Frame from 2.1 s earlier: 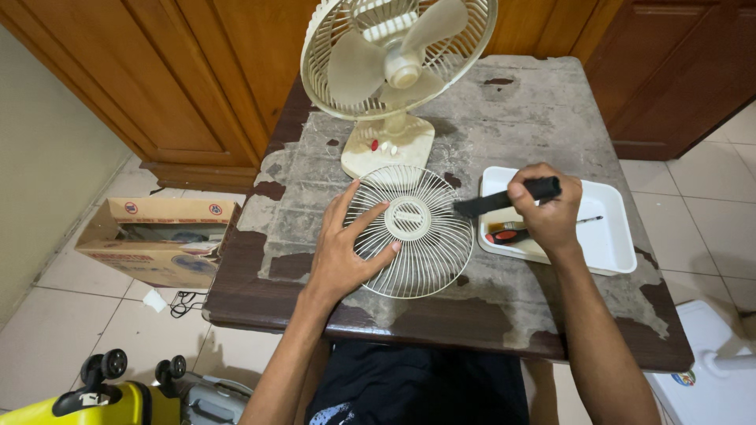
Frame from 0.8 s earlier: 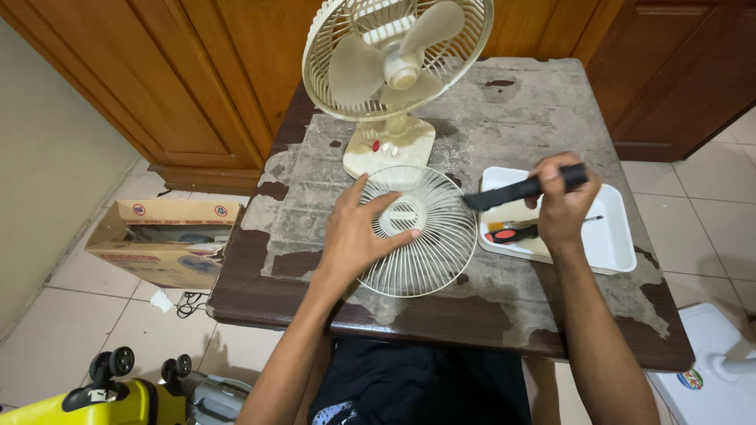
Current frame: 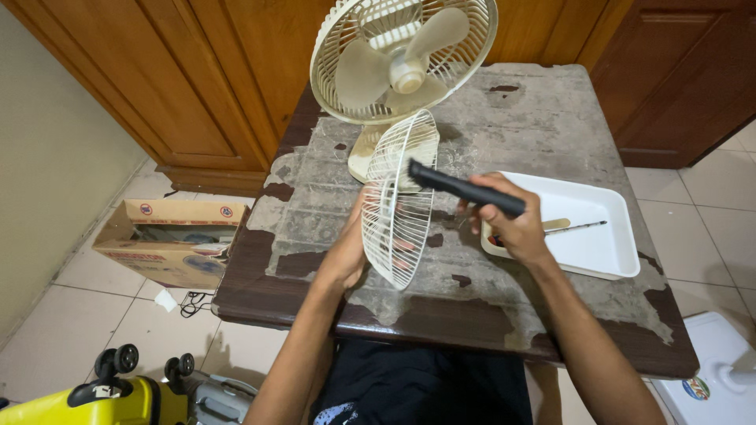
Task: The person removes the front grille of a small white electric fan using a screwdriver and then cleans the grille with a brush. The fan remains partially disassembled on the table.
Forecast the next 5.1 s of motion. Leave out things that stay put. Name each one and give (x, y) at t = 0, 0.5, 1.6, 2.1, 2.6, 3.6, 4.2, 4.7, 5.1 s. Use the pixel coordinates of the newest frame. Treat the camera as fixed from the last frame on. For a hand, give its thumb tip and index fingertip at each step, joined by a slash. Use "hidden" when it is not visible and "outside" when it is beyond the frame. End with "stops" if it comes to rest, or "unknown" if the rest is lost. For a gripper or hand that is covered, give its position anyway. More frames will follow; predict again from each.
round white fan grille: (398, 201) (410, 200) (417, 210) stops
black cleaning brush: (465, 190) (454, 198) (477, 186) (466, 188) (480, 201) (444, 194) (428, 237) (437, 209) (436, 241)
left hand: (376, 200)/(393, 182) (391, 194)/(411, 190) (364, 181)/(416, 197) (358, 189)/(414, 196) (359, 187)/(414, 197) (361, 190)/(415, 200) (359, 191)/(411, 198) (362, 189)/(417, 202) (358, 191)/(406, 200)
right hand: (483, 209)/(469, 183) (468, 211)/(455, 192) (480, 197)/(476, 178) (478, 199)/(475, 181) (487, 187)/(478, 186) (452, 204)/(447, 185) (442, 246)/(428, 228) (446, 218)/(439, 197) (447, 242)/(437, 235)

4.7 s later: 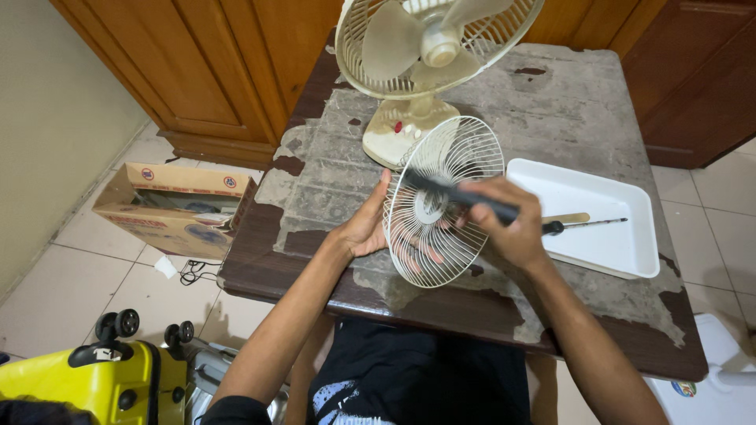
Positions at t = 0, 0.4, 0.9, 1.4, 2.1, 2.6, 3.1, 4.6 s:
black cleaning brush: (461, 196) (455, 229) (466, 236) (486, 219) (493, 205) (499, 216) (495, 224) (496, 212)
right hand: (471, 206)/(463, 183) (466, 230)/(456, 223) (471, 230)/(463, 226) (489, 203)/(492, 211) (500, 194)/(497, 192) (504, 199)/(504, 200) (499, 207)/(499, 216) (499, 201)/(497, 198)

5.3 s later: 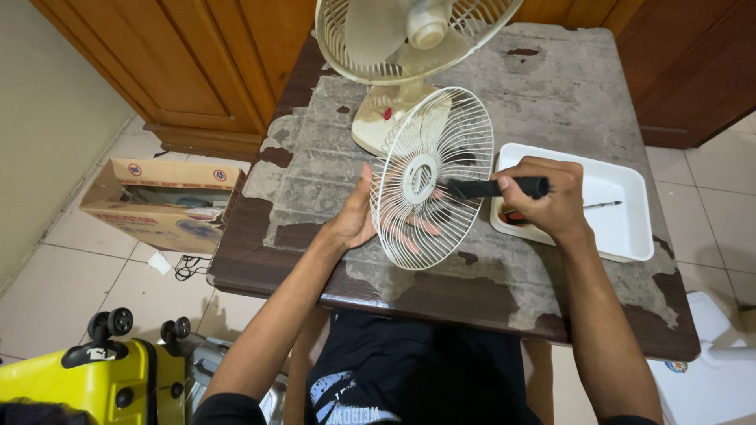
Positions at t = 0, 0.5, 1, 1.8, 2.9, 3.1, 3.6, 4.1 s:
black cleaning brush: (495, 188) (490, 185) (492, 177) (465, 189) (436, 176) (430, 192) (440, 174) (442, 174)
left hand: (362, 165)/(423, 163) (362, 163)/(423, 163) (361, 162)/(424, 161) (366, 157)/(404, 151) (365, 178)/(364, 147) (361, 185)/(364, 151) stops
right hand: (499, 176)/(497, 174) (494, 176)/(494, 173) (498, 175)/(497, 171) (471, 194)/(467, 178) (440, 200)/(439, 169) (439, 205)/(433, 176) (444, 191)/(441, 166) (446, 191)/(446, 165)

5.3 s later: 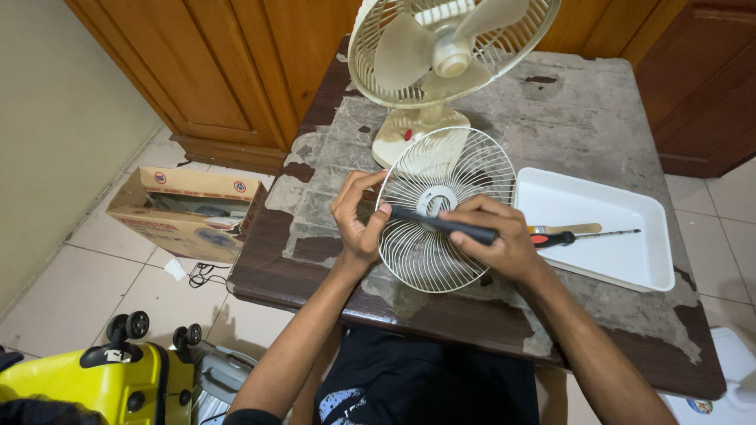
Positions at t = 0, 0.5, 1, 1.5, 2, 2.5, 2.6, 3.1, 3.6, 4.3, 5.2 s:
round white fan grille: (444, 209) (443, 209) (444, 209) (444, 208) (444, 207) (445, 207) (446, 206) (444, 207) (431, 206) stops
black cleaning brush: (439, 223) (444, 208) (440, 212) (440, 217) (439, 228) (441, 220) (446, 205) (453, 200) (476, 209) (467, 208) (467, 203)
left hand: (384, 209)/(386, 174) (384, 208)/(387, 174) (385, 209)/(387, 174) (385, 207)/(387, 173) (385, 205)/(388, 172) (385, 204)/(388, 171) (386, 205)/(389, 171) (384, 204)/(389, 172) (373, 198)/(376, 168) (365, 194)/(367, 166) (371, 196)/(374, 169)
right hand: (452, 239)/(445, 215) (454, 229)/(450, 203) (453, 231)/(448, 205) (453, 230)/(447, 207) (453, 237)/(444, 216) (455, 232)/(448, 209) (457, 223)/(453, 197) (462, 218)/(458, 196) (486, 207)/(483, 194) (478, 208)/(473, 197) (475, 208)/(472, 194)

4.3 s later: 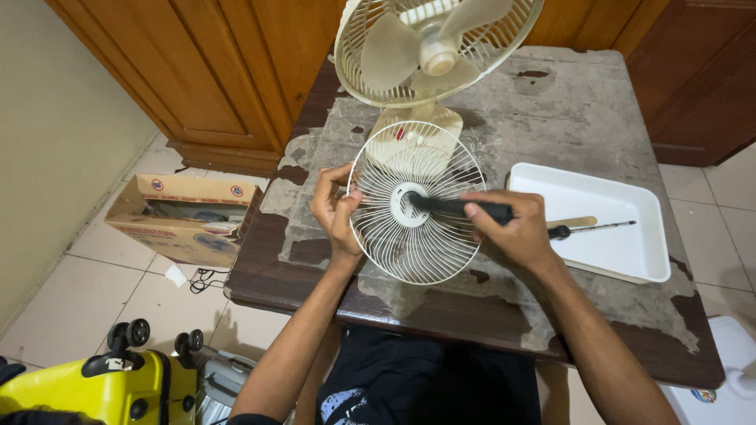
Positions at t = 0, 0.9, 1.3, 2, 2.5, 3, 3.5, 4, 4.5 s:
black cleaning brush: (458, 207) (458, 202) (461, 197) (462, 193) (471, 219) (438, 246) (488, 217) (446, 247) (484, 215)
right hand: (469, 206)/(464, 196) (465, 207)/(462, 192) (468, 204)/(463, 189) (470, 197)/(469, 182) (475, 212)/(477, 219) (452, 241)/(442, 237) (487, 211)/(495, 220) (460, 235)/(447, 240) (487, 204)/(490, 212)

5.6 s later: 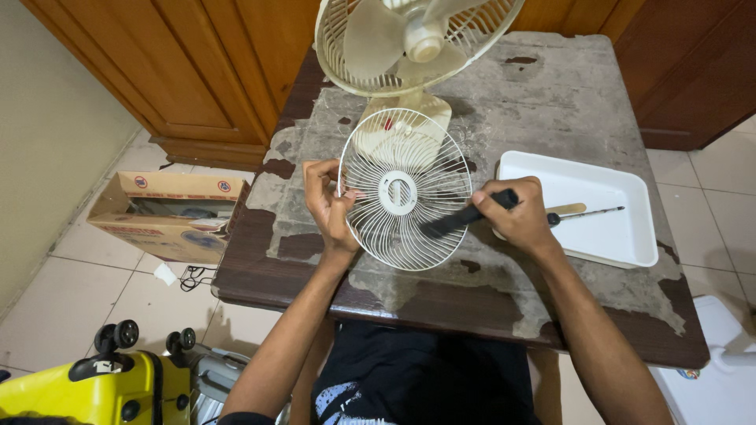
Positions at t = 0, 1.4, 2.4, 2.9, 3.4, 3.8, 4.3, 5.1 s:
round white fan grille: (403, 190) (408, 194) (445, 182) (524, 116) (502, 101) (509, 105) (504, 108) (504, 108)
black cleaning brush: (469, 214) (488, 190) (528, 226) (570, 173) (538, 155) (536, 163) (479, 205) (420, 235)
small white electric fan: (413, 67) (413, 67) (413, 67) (423, 56) (414, 63) (413, 72) (416, 88) (413, 90)
left hand: (351, 197)/(343, 170) (339, 185)/(338, 164) (361, 165)/(365, 157) (450, 171)/(403, 111) (434, 170)/(394, 117) (432, 183)/(394, 127) (429, 196)/(401, 141) (401, 163)/(396, 158)
right hand: (473, 198)/(474, 210) (498, 172)/(492, 172) (487, 259)/(469, 244) (528, 182)/(519, 175) (490, 158)/(480, 143) (488, 163)/(489, 127) (417, 213)/(437, 198) (408, 258)/(402, 226)

